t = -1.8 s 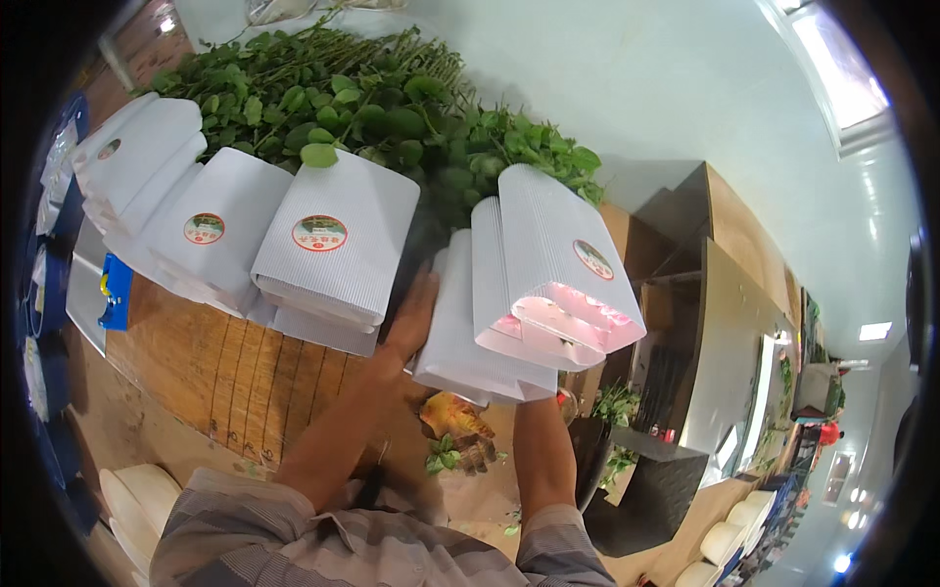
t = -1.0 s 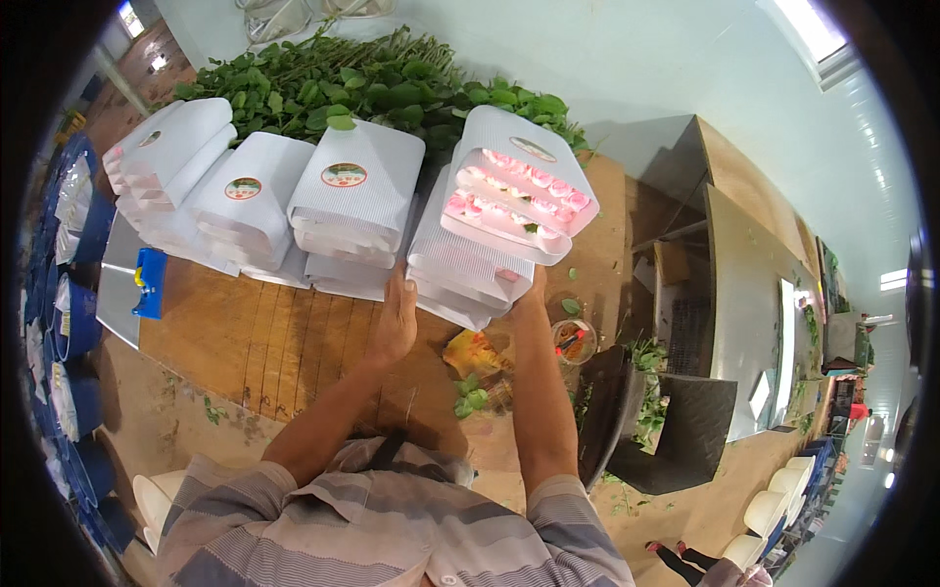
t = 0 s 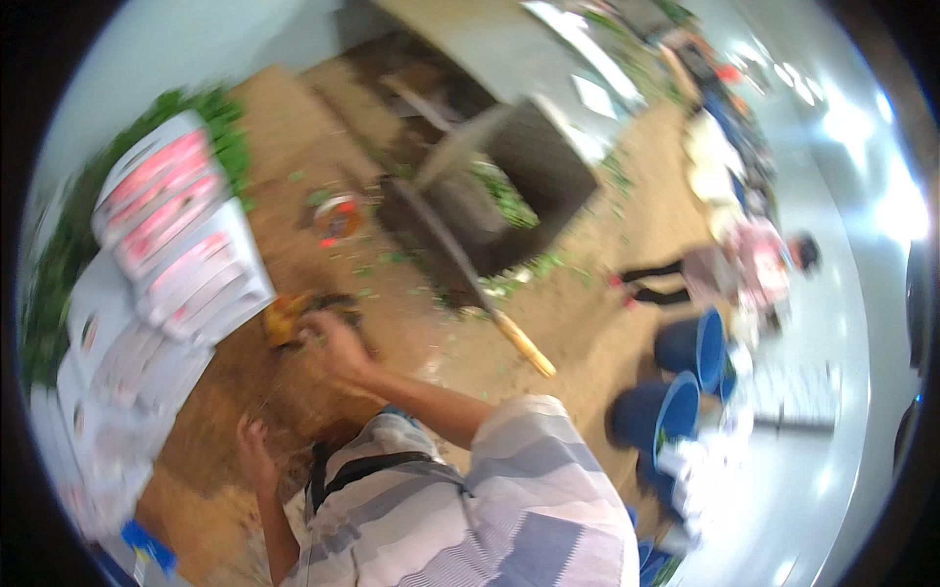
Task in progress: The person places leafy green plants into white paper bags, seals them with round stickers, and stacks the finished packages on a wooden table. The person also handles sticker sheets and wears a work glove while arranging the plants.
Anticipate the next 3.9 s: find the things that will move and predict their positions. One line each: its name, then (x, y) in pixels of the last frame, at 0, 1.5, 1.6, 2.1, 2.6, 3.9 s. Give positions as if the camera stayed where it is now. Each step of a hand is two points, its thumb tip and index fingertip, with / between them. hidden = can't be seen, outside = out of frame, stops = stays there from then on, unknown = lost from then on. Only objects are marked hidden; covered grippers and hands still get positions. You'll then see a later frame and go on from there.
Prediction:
left hand: (252, 426)/(247, 413) outside outside outside unknown
right hand: (306, 329)/(307, 321) (404, 470)/(403, 465) (408, 472)/(404, 466) (337, 527)/(330, 507) (421, 536)/(418, 531) (406, 563)/(406, 556)

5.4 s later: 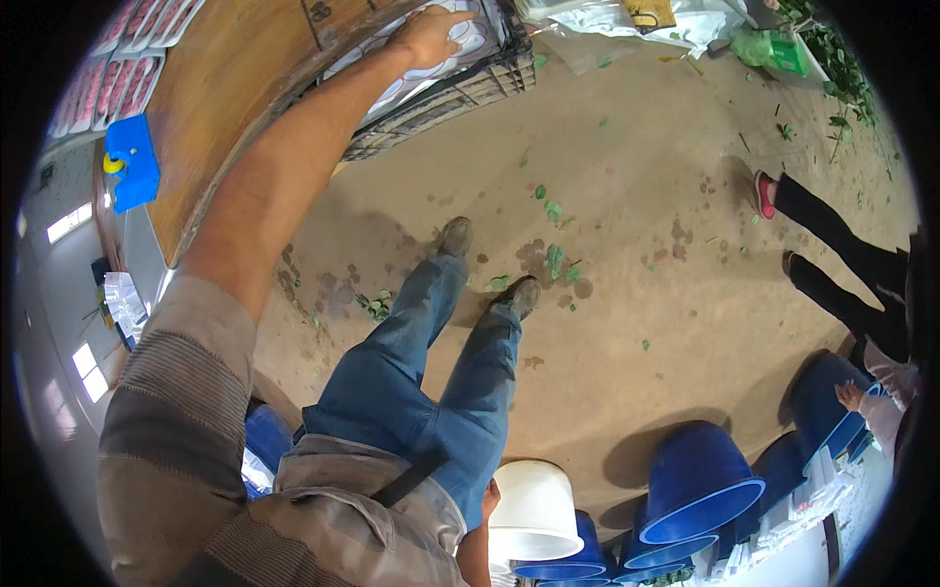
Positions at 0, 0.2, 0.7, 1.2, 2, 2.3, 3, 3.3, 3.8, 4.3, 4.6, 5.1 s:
sticker sheet with seven round labels: (467, 32) (467, 32) (413, 29) (390, 33) (390, 37) (393, 90) (444, 225) (452, 276) (646, 333) (738, 398) (718, 427) (687, 434)
bunch of empty sticker backing sheets: (404, 85) (404, 85) (404, 85) (404, 85) (404, 85) (364, 137) (392, 346) (382, 387) (386, 523) (288, 424) (209, 317) (218, 228)
left hand: (453, 44)/(475, 16) (454, 53)/(480, 28) (463, 54)/(475, 43) (459, 40)/(451, 36) (378, 74)/(400, 62) (379, 194)/(396, 182) (313, 226)/(341, 239) (312, 255)/(354, 260) (331, 523)/(405, 508) (169, 363)/(186, 340) (166, 322)/(178, 282) (150, 237)/(164, 202)
right hand: (487, 475)/(476, 470) (479, 473)/(470, 469) (477, 471)/(462, 469) (472, 470)/(460, 469) (518, 426)/(519, 421) (447, 210)/(454, 208) (477, 291)/(473, 280) (487, 365)/(489, 351) (658, 483)/(710, 437) (741, 501)/(751, 455) (717, 488)/(714, 492) (691, 469)/(683, 473)

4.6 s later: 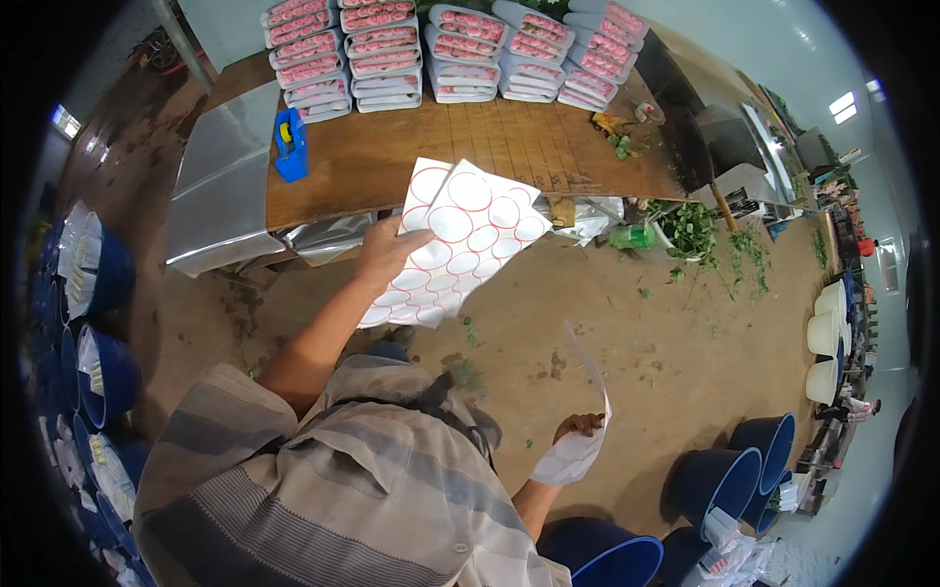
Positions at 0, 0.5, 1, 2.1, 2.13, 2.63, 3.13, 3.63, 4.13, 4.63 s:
sticker sheet with seven round labels: (590, 411) (572, 432) (534, 435) (561, 411) (561, 411) (530, 396) (507, 381) (523, 348) (556, 349) (577, 351)
bunch of empty sticker backing sheets: (452, 242) (423, 227) (397, 258) (429, 233) (427, 230) (445, 168) (429, 157) (428, 158) (427, 159) (437, 159)
left hand: (430, 233)/(431, 228) (382, 204)/(389, 199) (359, 228)/(364, 229) (394, 197)/(400, 194) (395, 197)/(401, 194) (397, 146)/(401, 146) (426, 204)/(425, 196) (445, 300)/(448, 298) (426, 189)/(422, 179) (512, 248)/(511, 257)
right hand: (599, 423)/(598, 422) (580, 428)/(576, 429) (554, 430)/(545, 425) (594, 461)/(603, 446) (593, 460)/(600, 446) (569, 448)/(571, 433) (560, 426)/(560, 413) (566, 392)/(573, 381) (582, 392)/(588, 381) (610, 394)/(614, 382)

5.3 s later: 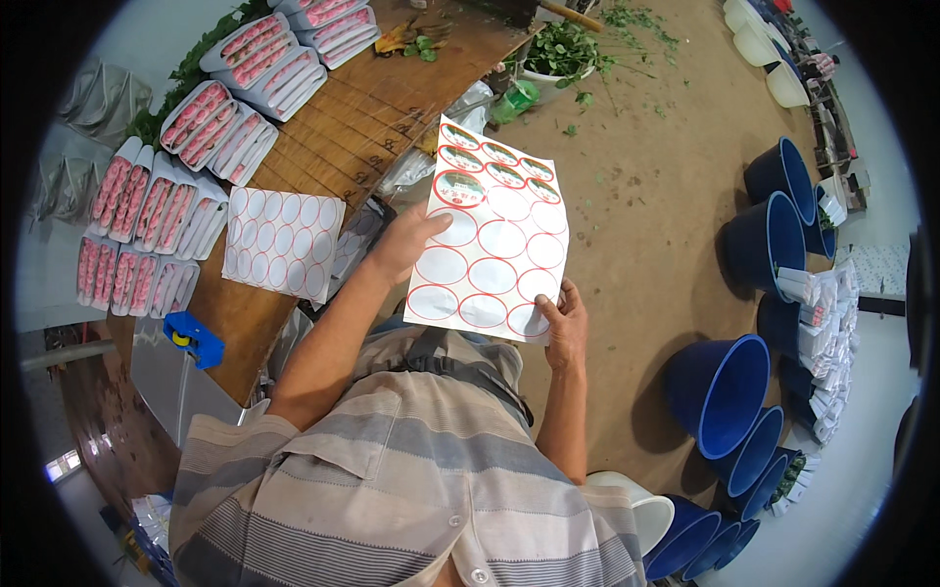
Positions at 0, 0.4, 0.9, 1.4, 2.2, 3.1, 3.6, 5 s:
sticker sheet with seven round labels: (491, 235) (474, 247) (466, 245) (468, 245) (458, 255) (423, 276) (420, 287) (410, 273)
left hand: (452, 220)/(469, 203) (428, 227)/(448, 205) (415, 246)/(438, 210) (419, 241)/(439, 201) (411, 249)/(428, 203) (377, 276)/(391, 228) (366, 296)/(369, 246) (340, 266)/(348, 233)
right hand: (540, 298)/(553, 279) (524, 310)/(536, 289) (517, 317)/(528, 295) (512, 319)/(522, 300) (510, 322)/(516, 303) (492, 336)/(497, 318) (486, 352)/(489, 333) (455, 252)/(457, 234)

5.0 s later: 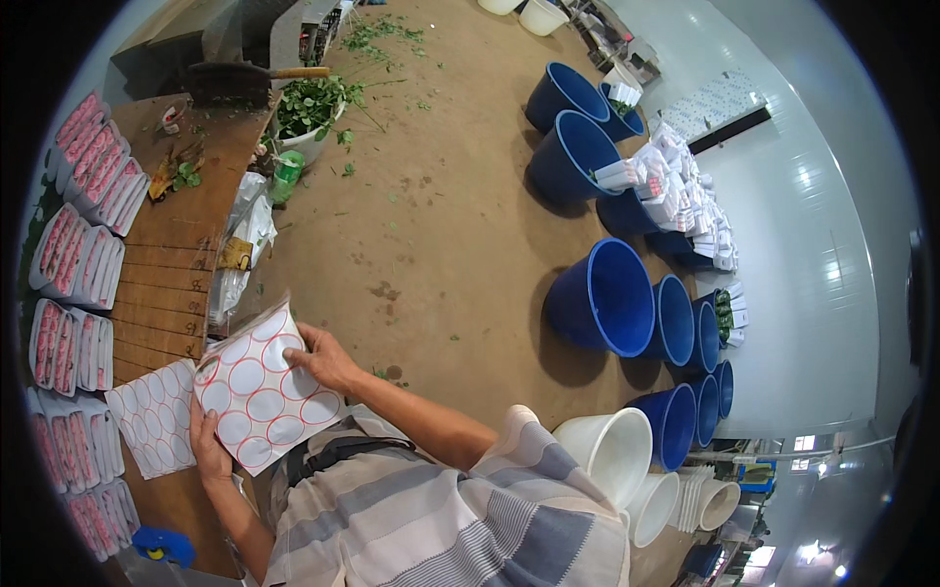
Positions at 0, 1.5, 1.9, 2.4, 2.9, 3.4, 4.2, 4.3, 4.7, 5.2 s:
sticker sheet with seven round labels: (267, 389) (190, 253) stops
bunch of empty sticker backing sheets: (154, 418) (187, 422) (182, 418) (177, 415) (183, 418) (186, 448) (192, 459) stops
left hand: (215, 414)/(206, 382) (234, 466)/(236, 472) (229, 464)/(231, 465) (222, 460)/(225, 453) (224, 465)/(224, 456) (229, 483)/(228, 478) (219, 484)/(216, 505) stops
right hand: (287, 352)/(282, 336) (263, 240)/(274, 230) (234, 345)/(242, 347) (241, 370)/(249, 368) (248, 367)/(257, 371) (261, 309)/(268, 315) (260, 285)/(264, 289) (251, 291)/(255, 295) (201, 334)/(193, 321) (205, 332)/(203, 317)

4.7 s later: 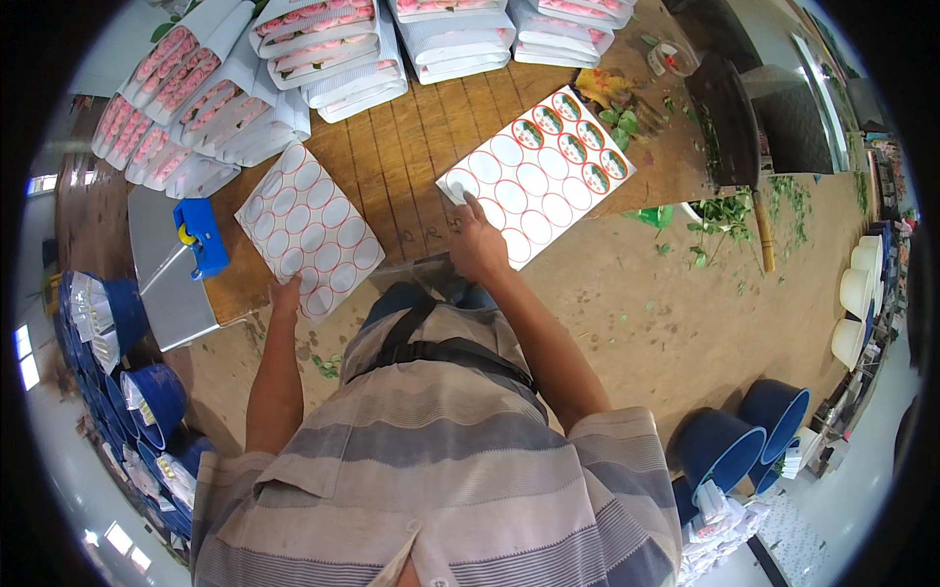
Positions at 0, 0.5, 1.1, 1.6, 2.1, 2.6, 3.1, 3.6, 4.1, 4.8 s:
right hand: (453, 232)/(462, 211) (457, 238)/(472, 222) (464, 260)/(476, 239) (461, 202)/(471, 186) (487, 180)/(501, 163) (486, 182)/(499, 166) (494, 179)/(505, 161) (518, 194)/(533, 180) (511, 196)/(530, 184) (510, 195)/(529, 184)

